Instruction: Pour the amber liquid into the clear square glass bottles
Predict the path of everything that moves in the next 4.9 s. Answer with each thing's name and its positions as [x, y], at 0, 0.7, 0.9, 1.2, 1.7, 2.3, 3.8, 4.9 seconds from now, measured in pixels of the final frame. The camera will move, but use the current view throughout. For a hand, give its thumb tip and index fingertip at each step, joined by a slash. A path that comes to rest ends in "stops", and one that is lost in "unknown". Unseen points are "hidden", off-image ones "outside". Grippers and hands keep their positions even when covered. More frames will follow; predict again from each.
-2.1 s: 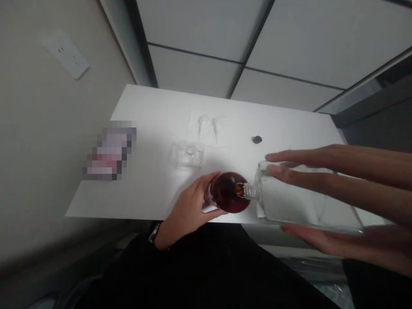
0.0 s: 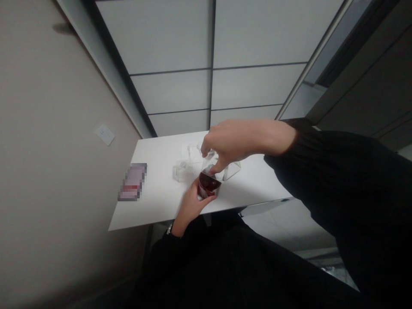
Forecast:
clear square glass bottle: [221, 166] [219, 163] [218, 162] [217, 162] [214, 161] [213, 159] [211, 160] [210, 164]
right hand: [212, 174]/[205, 159] [203, 175]/[204, 161] [206, 175]/[205, 163] [201, 175]/[201, 161] [191, 173]/[193, 160] [187, 164]/[196, 157] [198, 179]/[205, 155] [216, 169]/[216, 154]

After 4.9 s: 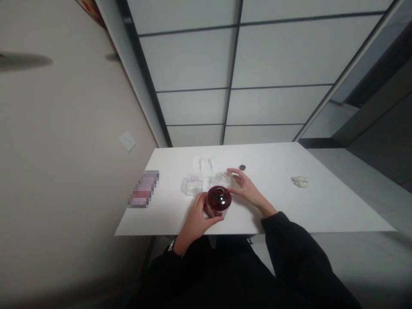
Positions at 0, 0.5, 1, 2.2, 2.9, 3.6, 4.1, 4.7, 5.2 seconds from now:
amber bottle: [218, 202] [217, 202] [217, 201] [229, 199] [239, 187] [230, 179] stops
clear square glass bottle: [220, 181] [211, 182] stops
left hand: [221, 218]/[214, 196] [221, 218]/[215, 199] [222, 218]/[214, 198] [223, 222]/[222, 221] [227, 228]/[232, 210] [229, 229]/[234, 212] [224, 230]/[232, 212] [220, 220]/[226, 216] [192, 192]/[181, 169]
right hand: [225, 188]/[227, 171] [215, 192]/[215, 173] [223, 185]/[222, 178] [253, 188]/[251, 201] [255, 186]/[250, 202] [244, 184]/[236, 178] [247, 186]/[240, 180] [253, 184]/[244, 183] [223, 189]/[232, 168]

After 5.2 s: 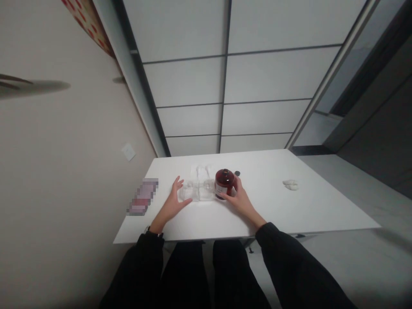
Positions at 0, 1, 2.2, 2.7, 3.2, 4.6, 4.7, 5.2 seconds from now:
amber bottle: [225, 185] [244, 209] [234, 198] [232, 198] [234, 198] stops
clear square glass bottle: [188, 191] [214, 215] stops
left hand: [191, 198]/[180, 176] [212, 227]/[208, 200] stops
right hand: [220, 194]/[228, 174] [245, 218]/[245, 196] [241, 207]/[229, 184] [241, 207]/[228, 185] [243, 208]/[228, 186] [243, 203]/[228, 184] stops

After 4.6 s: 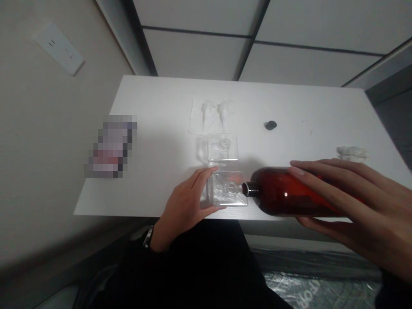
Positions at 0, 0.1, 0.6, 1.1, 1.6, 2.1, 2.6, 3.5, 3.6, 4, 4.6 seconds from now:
amber bottle: [295, 191] [295, 192] [299, 192] [303, 190] [306, 190] [308, 189] [309, 190] [292, 190] [289, 188] [308, 178] [305, 168]
left hand: [222, 206]/[220, 169] [221, 206]/[219, 170] [221, 205]/[219, 170] [222, 206]/[220, 170] [221, 205]/[221, 169] [222, 205]/[221, 169] [223, 206]/[221, 169] [223, 205]/[221, 169] [220, 210]/[213, 173] [113, 152]/[107, 130] [196, 208]/[189, 174]
right hand: [300, 199]/[298, 166] [301, 198]/[298, 166] [308, 199]/[306, 168] [306, 197]/[306, 168] [310, 199]/[307, 170] [316, 199]/[313, 170] [317, 200]/[313, 168] [292, 198]/[288, 161] [288, 201]/[295, 162] [281, 193]/[315, 158] [285, 178]/[315, 153]

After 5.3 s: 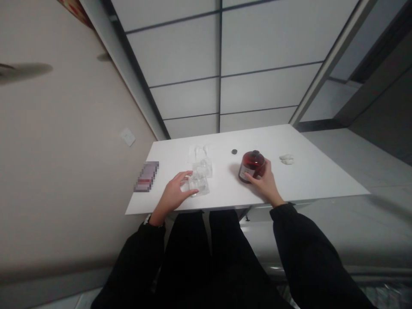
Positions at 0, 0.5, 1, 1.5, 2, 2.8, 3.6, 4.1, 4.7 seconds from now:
amber bottle: [252, 167] [252, 167] [252, 168] [236, 155] [224, 155] [221, 154] stops
clear square glass bottle: [198, 185] [188, 172] [191, 170] stops
left hand: [196, 189]/[193, 174] [187, 177]/[184, 163] [199, 171]/[197, 156] [190, 146]/[193, 143] [186, 146]/[182, 156] [182, 146]/[177, 155] stops
right hand: [243, 174]/[256, 158] [243, 174]/[256, 159] [243, 175]/[255, 160] [232, 166]/[239, 148] [226, 161]/[220, 147] [227, 157]/[217, 147] stops

